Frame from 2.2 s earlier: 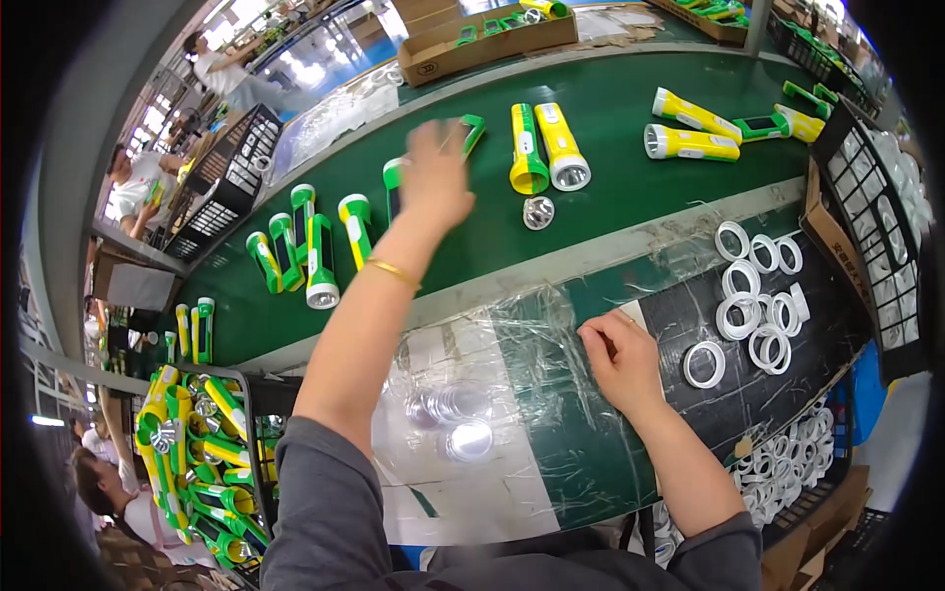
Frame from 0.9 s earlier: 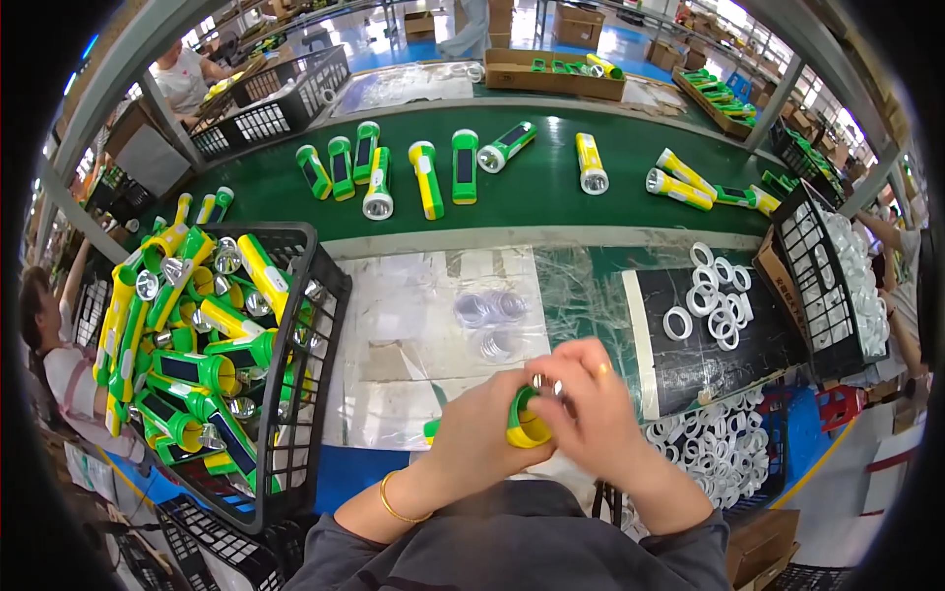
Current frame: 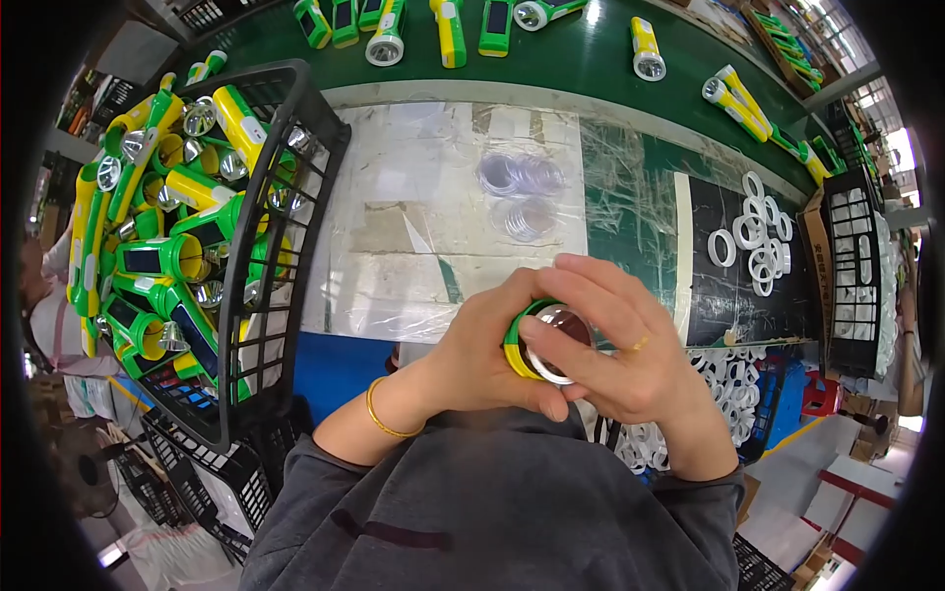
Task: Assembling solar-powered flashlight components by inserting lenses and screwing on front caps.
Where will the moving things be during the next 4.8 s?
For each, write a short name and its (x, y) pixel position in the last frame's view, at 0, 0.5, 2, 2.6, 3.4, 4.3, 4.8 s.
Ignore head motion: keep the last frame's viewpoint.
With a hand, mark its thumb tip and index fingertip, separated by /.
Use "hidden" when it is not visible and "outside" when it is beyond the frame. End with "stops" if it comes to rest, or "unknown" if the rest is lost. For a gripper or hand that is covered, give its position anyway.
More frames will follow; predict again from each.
green and yellow flashlight: (529, 343) (527, 346) (520, 355) (502, 353) (543, 351) (518, 337) (525, 338)
white front cap ring: (722, 247) (722, 247) (722, 247) (722, 247) (722, 247) (680, 278) (617, 319)
clear round lens: hidden hidden hidden (536, 209) (563, 348) (518, 339) (540, 339)
left hand: (559, 434)/(564, 287) (561, 429)/(568, 288) (551, 431)/(567, 315) (530, 391)/(533, 310) (589, 406)/(575, 303) (546, 384)/(526, 295) (548, 394)/(545, 286)
right hand: (550, 397)/(538, 325) (534, 414)/(515, 322) (556, 399)/(553, 357) (532, 219)/(548, 195) (567, 334)/(585, 298) (689, 279)/(684, 245) (615, 362)/(614, 273)

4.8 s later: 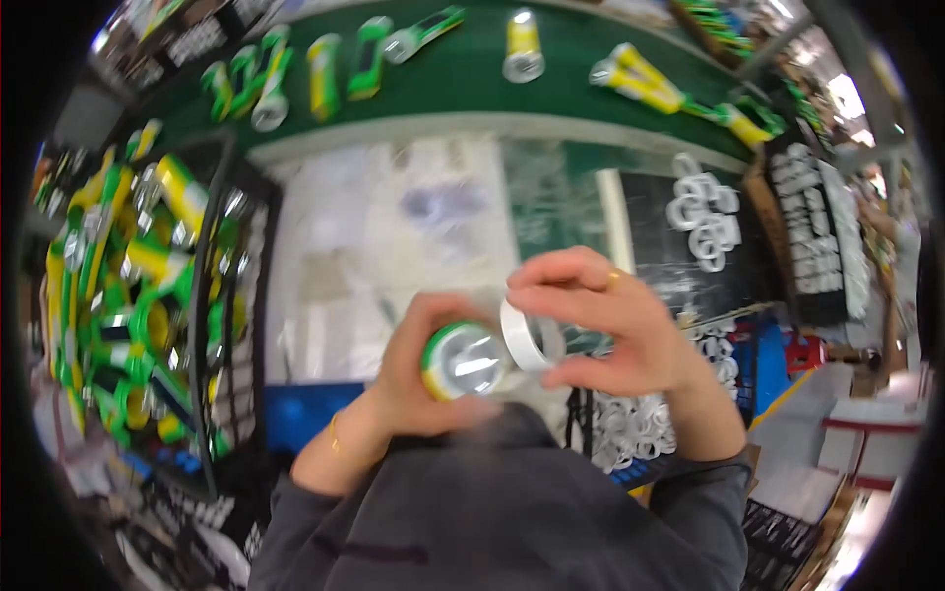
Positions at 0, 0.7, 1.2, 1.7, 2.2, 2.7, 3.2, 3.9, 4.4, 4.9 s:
green and yellow flashlight: (459, 363) (475, 329) (402, 286) (395, 253) (448, 208) (411, 164) (437, 55) (416, 65) stops
green and yellow flashlight: hidden hidden hidden hidden hidden hidden hidden (100, 196) (473, 342) (467, 354)
white front cap ring: (529, 332) (458, 335) (462, 246) (462, 209) (432, 143) (405, 88) (393, 70) (377, 45) stops
clear round lens: (471, 362) (508, 323) hidden hidden hidden hidden hidden hidden hidden hidden
left hand: (489, 412)/(466, 312) (515, 344)/(483, 296) (470, 244)/(449, 225) (453, 226)/(438, 189) (494, 231)/(464, 202) (430, 111)/(440, 115) (427, 42)/(418, 38) (123, 208)/(105, 177) (492, 371)/(457, 290) (499, 405)/(478, 289)
right hand: (544, 372)/(521, 289) (470, 396)/(494, 304) (460, 246)/(496, 211) (455, 179)/(480, 173) (445, 173)/(475, 161) (577, 201)/(558, 218) (571, 219)/(564, 228) (562, 230)/(556, 228) (518, 304)/(493, 284) (496, 390)/(483, 354)

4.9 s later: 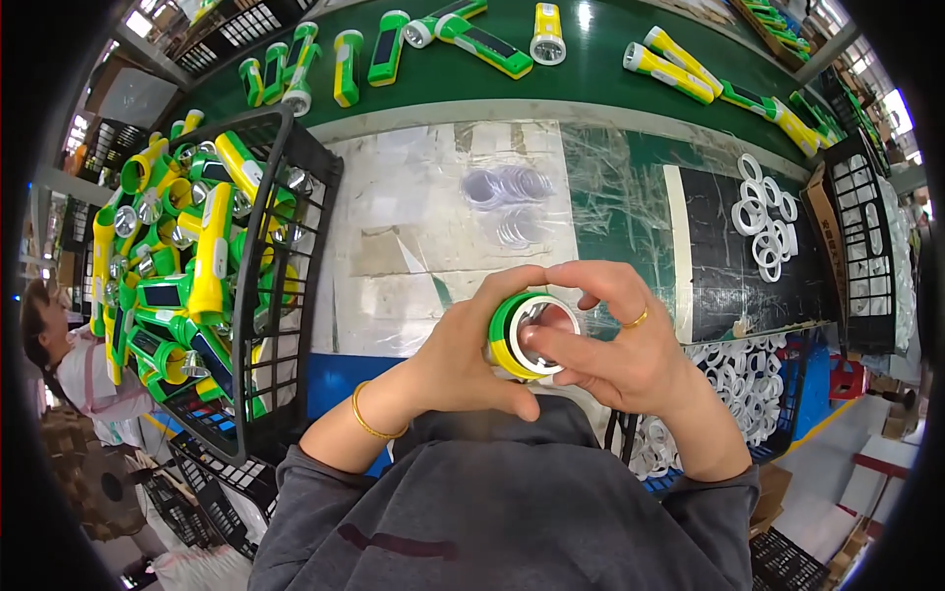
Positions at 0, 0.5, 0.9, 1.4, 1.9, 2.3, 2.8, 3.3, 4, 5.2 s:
green and yellow flashlight: (520, 337) (505, 352) (503, 354) (498, 359) (497, 360) (496, 359) (468, 353) (475, 342) (514, 341) (522, 347)
clear round lens: hidden hidden hidden hidden hidden hidden (544, 182) (586, 220) (498, 340) (497, 340)
left hand: (545, 393)/(537, 272) (536, 407)/(535, 307) (532, 400)/(536, 312) (525, 406)/(533, 318) (527, 413)/(532, 320) (521, 404)/(527, 318) (492, 392)/(495, 304) (513, 384)/(500, 293) (518, 375)/(508, 296) (517, 376)/(509, 294)
right hand: (545, 377)/(536, 339) (536, 386)/(518, 352) (532, 390)/(515, 355) (529, 400)/(516, 362) (527, 390)/(513, 354) (528, 392)/(524, 354) (542, 185)/(545, 162) (591, 214)/(591, 211) (609, 279)/(616, 254) (745, 264)/(761, 247)

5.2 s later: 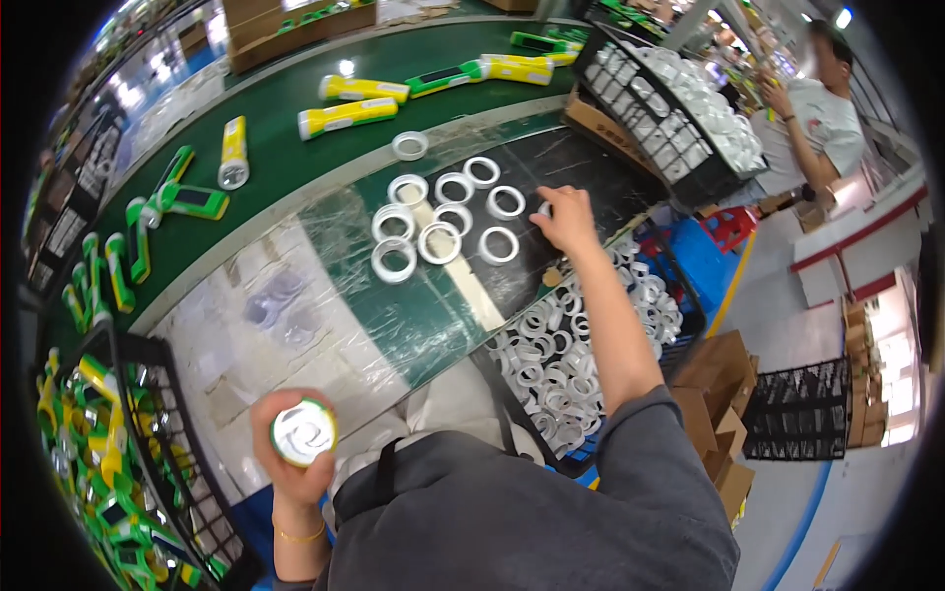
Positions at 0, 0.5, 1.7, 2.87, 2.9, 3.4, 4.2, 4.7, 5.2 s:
green and yellow flashlight: (301, 433) (326, 439) (275, 382) (233, 161) (233, 154) (198, 203) stops
green and yellow flashlight: (115, 447) (115, 447) (115, 447) (115, 447) (115, 447) (119, 439) (324, 412) (326, 418) (317, 440)
white front cap ring: (546, 211) (554, 206) (298, 333) (216, 136) (219, 130) (225, 138) (225, 138) (225, 138) hidden
clear round lens: (303, 433) (336, 407) hidden hidden hidden hidden hidden hidden hidden
left hand: (331, 452)/(294, 393) (361, 430)/(322, 382) (355, 346)/(312, 317) (232, 159)/(210, 164) (239, 178)/(220, 176) (137, 479)/(105, 448) (359, 444)/(311, 388) (375, 443)/(297, 375) (368, 474)/(307, 390)
right hand: (538, 218)/(545, 193) (543, 220)/(539, 188) (309, 348)/(323, 303) (402, 347)/(389, 355) (406, 348)/(393, 354) (394, 365)/(390, 368) (357, 479)/(318, 385) (367, 359)/(325, 336) (357, 464)/(324, 439)

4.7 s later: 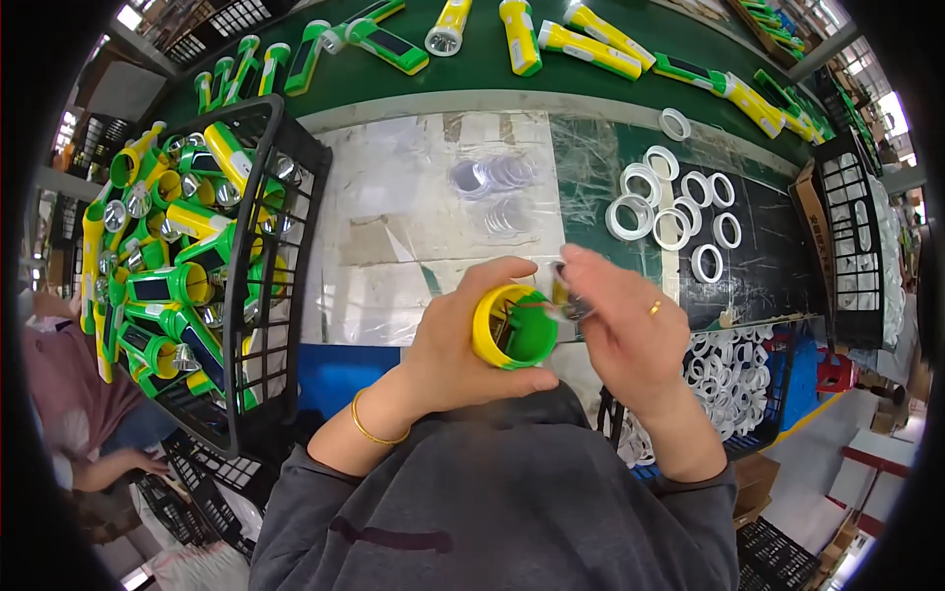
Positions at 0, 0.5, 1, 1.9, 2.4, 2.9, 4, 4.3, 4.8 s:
green and yellow flashlight: (512, 327) (500, 347) (498, 359) (465, 337) (504, 340) (486, 338) (488, 328) (472, 324) (498, 340)
white front cap ring: (629, 217) (629, 217) (629, 217) (629, 217) (629, 217) (633, 213) (565, 282) (565, 293) (501, 342)
clear round lens: hidden hidden hidden (522, 208) (517, 337) (492, 337) (495, 329) (477, 324) (527, 334)
left hand: (547, 377)/(519, 270) (539, 408)/(528, 293) (534, 410)/(536, 326) (498, 372)/(485, 290) (550, 385)/(525, 287) (525, 378)/(512, 294) (526, 367)/(504, 287) (508, 364)/(489, 278) (529, 400)/(516, 284)
right hand: (595, 297)/(592, 255) (531, 393)/(515, 351) (525, 405)/(504, 358) (531, 209)/(542, 191) (529, 347)/(533, 285) (612, 254)/(619, 213) (572, 302)/(562, 287) (556, 316)/(553, 275) (537, 381)/(476, 345)

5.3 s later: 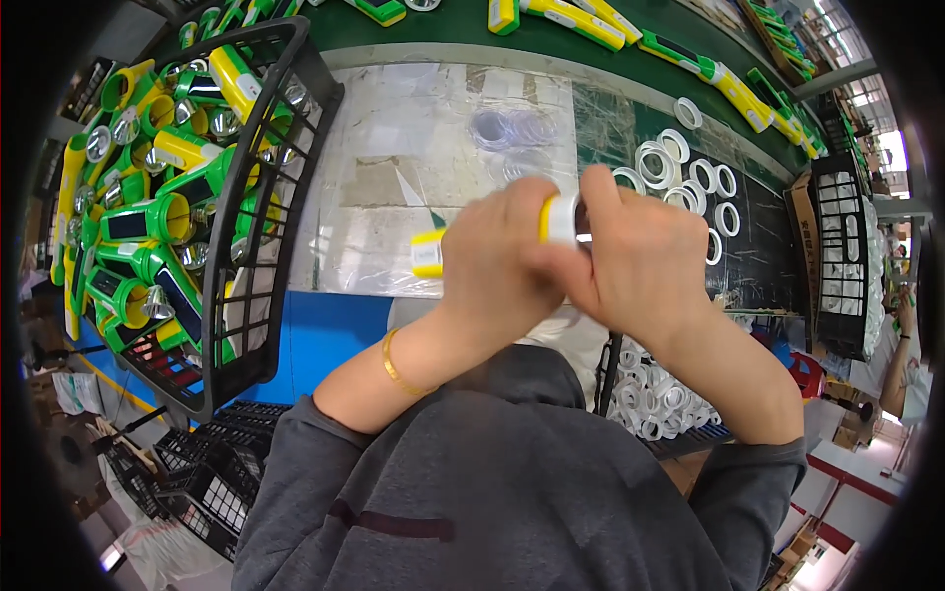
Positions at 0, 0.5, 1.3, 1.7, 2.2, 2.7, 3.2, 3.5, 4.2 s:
green and yellow flashlight: (498, 236) (576, 311) (525, 231) (544, 220) (590, 373) (554, 217) (548, 171) (566, 186) (507, 175)
white front cap ring: (567, 220) (601, 311) (555, 154) (589, 180) (632, 404) (605, 154) (600, 159) (597, 161) (588, 151)
clear round lens: hidden hidden (556, 145) (587, 177) (595, 162) (604, 147) hidden hidden hidden
left hand: (573, 247)/(557, 198) (588, 334)/(619, 264) (581, 217)/(585, 199) (595, 237)/(595, 198) (616, 317)/(644, 242) (605, 228)/(602, 207) (569, 195)/(557, 166) (570, 213)/(572, 185) (536, 175)/(539, 145)
right hand: (514, 254)/(586, 207) (575, 329)/(565, 206) (614, 117)/(569, 131) (636, 159)/(583, 149) (583, 370)/(593, 312) (662, 71)/(584, 106) (560, 121)/(585, 139) (581, 161)/(590, 148) (614, 121)/(594, 114)

